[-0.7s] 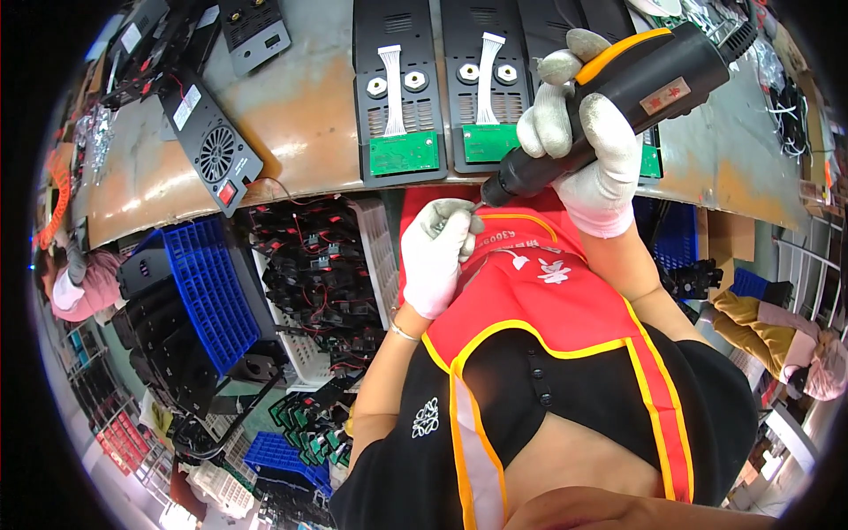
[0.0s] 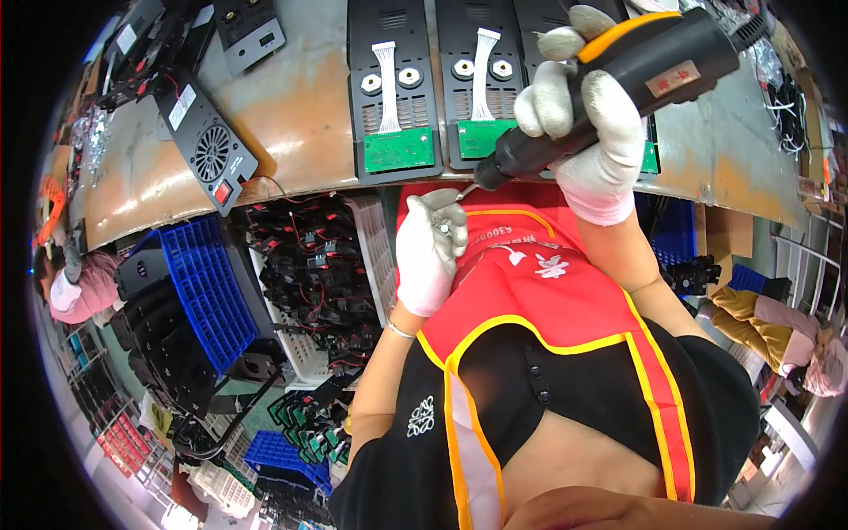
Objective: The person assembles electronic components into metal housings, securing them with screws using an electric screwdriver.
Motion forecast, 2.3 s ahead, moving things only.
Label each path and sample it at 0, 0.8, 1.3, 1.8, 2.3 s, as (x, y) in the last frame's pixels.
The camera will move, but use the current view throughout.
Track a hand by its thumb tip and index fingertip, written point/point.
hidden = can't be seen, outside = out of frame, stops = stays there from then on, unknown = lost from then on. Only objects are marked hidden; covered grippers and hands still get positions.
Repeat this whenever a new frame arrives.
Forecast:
black electric screwdriver with orange lever: (616, 90) outside (387, 9) (375, 11) (360, 17)
small metal screw: (460, 197) (367, 112) hidden hidden hidden
left hand: (417, 198)/(454, 194) (360, 161)/(366, 199) (375, 159)/(378, 187) stops
right hand: (601, 91)/(577, 14) outside (333, 25)/outside (319, 29)/outside (306, 38)/outside

